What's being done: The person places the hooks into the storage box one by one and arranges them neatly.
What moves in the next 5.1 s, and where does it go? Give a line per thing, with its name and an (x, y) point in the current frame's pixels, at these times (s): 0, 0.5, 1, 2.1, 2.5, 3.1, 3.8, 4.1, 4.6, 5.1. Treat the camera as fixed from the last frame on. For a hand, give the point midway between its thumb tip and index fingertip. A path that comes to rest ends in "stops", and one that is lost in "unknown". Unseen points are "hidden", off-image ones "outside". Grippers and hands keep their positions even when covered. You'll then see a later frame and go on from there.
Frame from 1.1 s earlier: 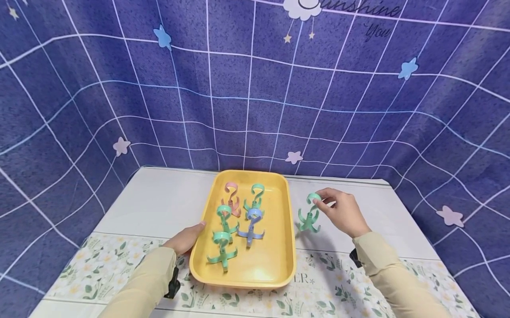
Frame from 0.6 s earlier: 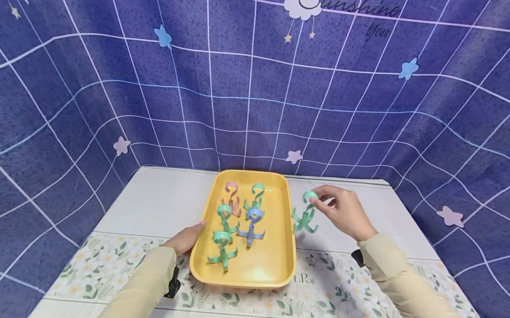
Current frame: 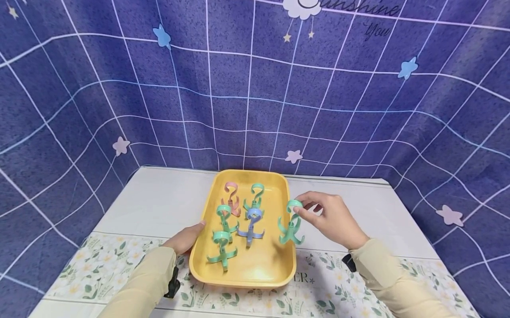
green plastic claw hook: (292, 224) (280, 235) (263, 246) (251, 254) (251, 255) stops
right hand: (288, 207) (274, 219) (258, 228) (245, 240) (245, 242) (246, 245) (247, 248) (247, 248) (248, 248) (260, 236)

